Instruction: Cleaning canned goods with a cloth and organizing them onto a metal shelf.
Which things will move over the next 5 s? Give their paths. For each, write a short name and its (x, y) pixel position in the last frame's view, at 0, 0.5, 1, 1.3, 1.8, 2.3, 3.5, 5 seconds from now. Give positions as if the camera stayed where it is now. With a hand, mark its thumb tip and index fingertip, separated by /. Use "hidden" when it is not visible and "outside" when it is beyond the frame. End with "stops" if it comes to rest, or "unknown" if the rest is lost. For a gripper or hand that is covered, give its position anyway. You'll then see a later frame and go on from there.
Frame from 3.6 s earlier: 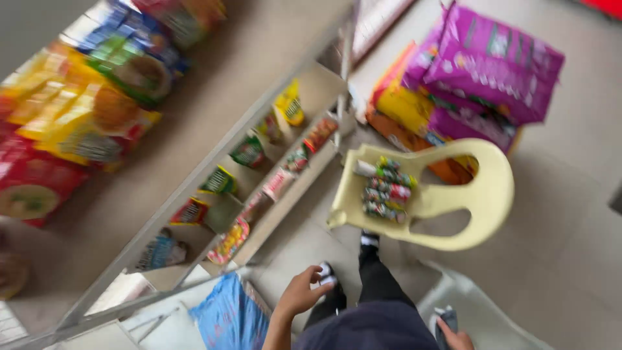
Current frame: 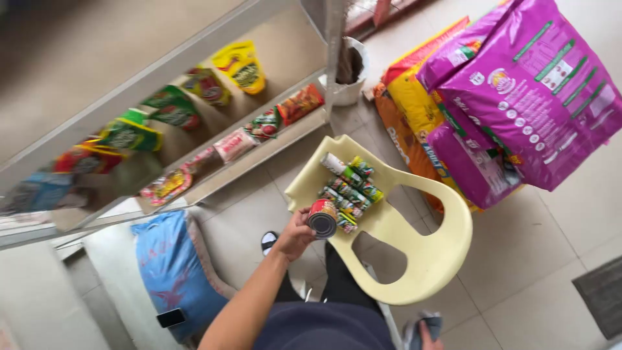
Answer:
red labeled can: (323, 218) outside outside outside outside outside outside outside
grey cleaning cloth: (422, 329) (469, 285) outside outside outside outside (8, 331) (100, 288)
left hand: (313, 233)/(314, 207) outside/(156, 290) outside/(49, 315) outside/(40, 334) outside/(60, 334) (19, 318)/(81, 283) (50, 266)/(98, 242) (71, 258)/(109, 237)
right hand: (422, 321)/(422, 312) (477, 283)/(484, 268) outside outside outside outside outside outside/(91, 226)

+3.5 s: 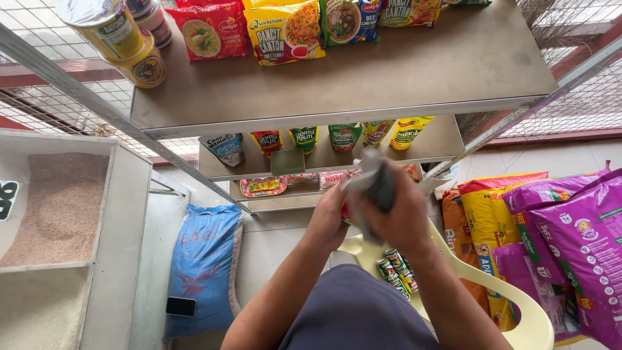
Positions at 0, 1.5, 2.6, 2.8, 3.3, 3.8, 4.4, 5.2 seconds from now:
red labeled can: (348, 206) (359, 197) (362, 206) (367, 211) (370, 211) (370, 206) (364, 206) (365, 207)
grey cleaning cloth: (372, 189) (383, 197) (388, 197) (396, 192) (411, 183) (416, 187) (393, 196) (400, 186)
left hand: (340, 176)/(363, 176) (351, 177)/(368, 177) (359, 187)/(370, 188) (359, 186)/(369, 191) (356, 182)/(370, 183) (350, 179)/(374, 182) (353, 185)/(367, 188) (356, 181)/(382, 186)
right hand: (355, 187)/(384, 157) (362, 235)/(392, 163) (375, 208)/(392, 172) (379, 206)/(392, 182) (387, 200)/(416, 163) (402, 210)/(432, 161) (373, 210)/(399, 169) (403, 205)/(417, 161)

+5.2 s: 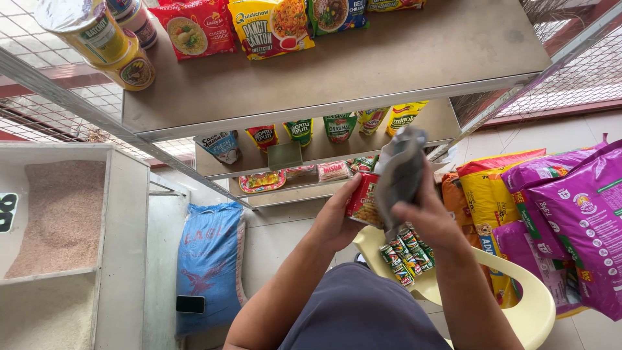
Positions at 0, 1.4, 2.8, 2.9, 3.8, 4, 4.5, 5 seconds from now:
grey cleaning cloth: (399, 177) (394, 180) (411, 172) (425, 162) (392, 182) (393, 186) (400, 175) (381, 188)
left hand: (355, 175)/(381, 178) (359, 174)/(374, 176) (363, 181)/(375, 183) (361, 179)/(375, 180) (359, 176)/(369, 176) (363, 181)/(371, 174) (346, 167)/(373, 176) (349, 171)/(368, 172)
right hand: (404, 197)/(415, 150) (377, 202)/(408, 154) (406, 181)/(411, 171) (423, 178)/(420, 168) (375, 202)/(399, 160) (386, 200)/(399, 168) (396, 208)/(402, 167) (365, 219)/(391, 160)

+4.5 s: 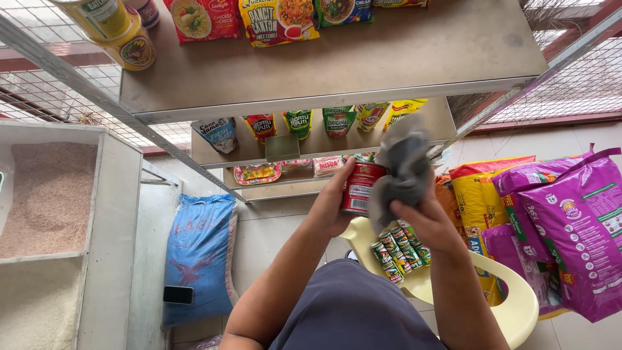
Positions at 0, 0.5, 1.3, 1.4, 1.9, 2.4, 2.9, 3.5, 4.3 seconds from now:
red labeled can: (363, 190) (361, 194) (372, 196) (357, 188) (364, 196) (367, 198) (372, 198) (375, 202) (367, 194)
grey cleaning cloth: (402, 169) (385, 180) (427, 150) (418, 160) (395, 169) (397, 166) (447, 150) (399, 163) (426, 163)
left hand: (350, 159)/(375, 169) (352, 164)/(371, 166) (357, 167)/(373, 172) (347, 161)/(373, 170) (354, 160)/(377, 165) (358, 163)/(375, 166) (369, 173)/(384, 182) (361, 166)/(387, 175) (356, 163)/(382, 176)
right hand: (397, 202)/(405, 162) (367, 210)/(397, 153) (432, 159)/(416, 148) (438, 168)/(420, 154) (373, 191)/(397, 159) (379, 179)/(408, 149) (461, 160)/(448, 142) (383, 192)/(404, 160) (418, 192)/(423, 158)

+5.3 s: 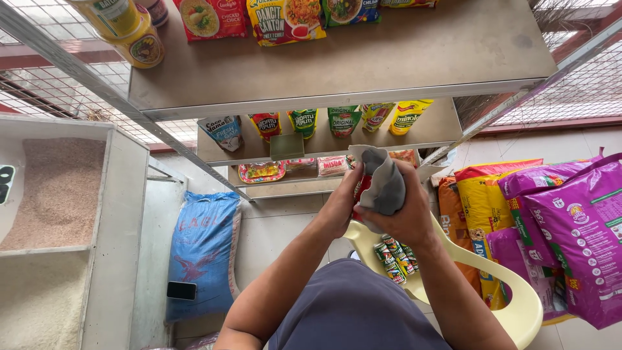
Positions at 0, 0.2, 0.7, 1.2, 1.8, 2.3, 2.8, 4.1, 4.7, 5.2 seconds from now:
red labeled can: (363, 190) (378, 204) (354, 191) (364, 208) (364, 201) (353, 199) (355, 188) (360, 207) (385, 213) (367, 202)
grey cleaning cloth: (380, 183) (417, 151) (386, 181) (393, 179) (421, 153) (386, 176) (373, 196) (392, 198) (442, 166) (399, 195)
left hand: (358, 168)/(378, 170) (366, 170)/(374, 175) (346, 157)/(379, 167) (359, 165)/(384, 167) (356, 168)/(377, 178) (343, 159)/(380, 170) (351, 165)/(383, 175) (364, 169)/(376, 174) (381, 184)/(386, 181) (360, 165)/(392, 178)
right hand: (363, 207)/(388, 164) (396, 164)/(418, 144) (383, 203)/(415, 148) (372, 204)/(401, 161) (422, 166)/(419, 150) (362, 206)/(398, 156) (357, 215)/(393, 167) (374, 215)/(400, 169) (420, 167)/(436, 152) (381, 227)/(418, 157)

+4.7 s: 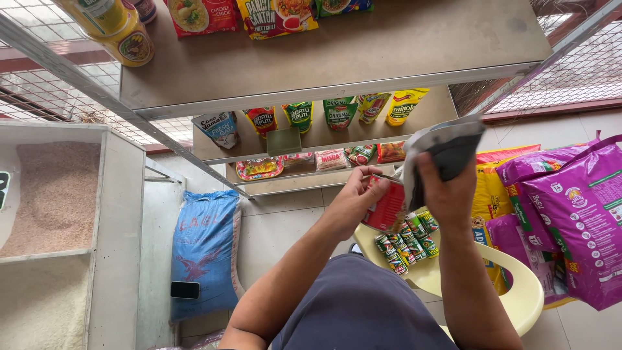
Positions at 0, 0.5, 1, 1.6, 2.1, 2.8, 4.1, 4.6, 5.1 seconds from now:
red labeled can: (384, 204) (366, 194) (368, 197) (374, 183) (372, 184) (366, 193) (371, 187) (372, 200) (367, 175)
grey cleaning cloth: (440, 156) (398, 186) (404, 176) (395, 181) (434, 165) (405, 172) (420, 169) (412, 170) (391, 183)
left hand: (379, 176)/(384, 172) (357, 157)/(390, 169) (356, 155)/(385, 162) (360, 161)/(382, 168) (357, 158)/(385, 169) (359, 157)/(386, 170) (352, 153)/(384, 164) (367, 161)/(384, 169) (365, 162)/(383, 162)
right hand: (419, 156)/(434, 142) (381, 218)/(416, 147) (371, 195)/(400, 159) (363, 207)/(398, 158) (454, 166)/(440, 146) (372, 199)/(397, 163) (439, 164)/(419, 152) (383, 185)/(406, 156) (371, 206)/(402, 152)

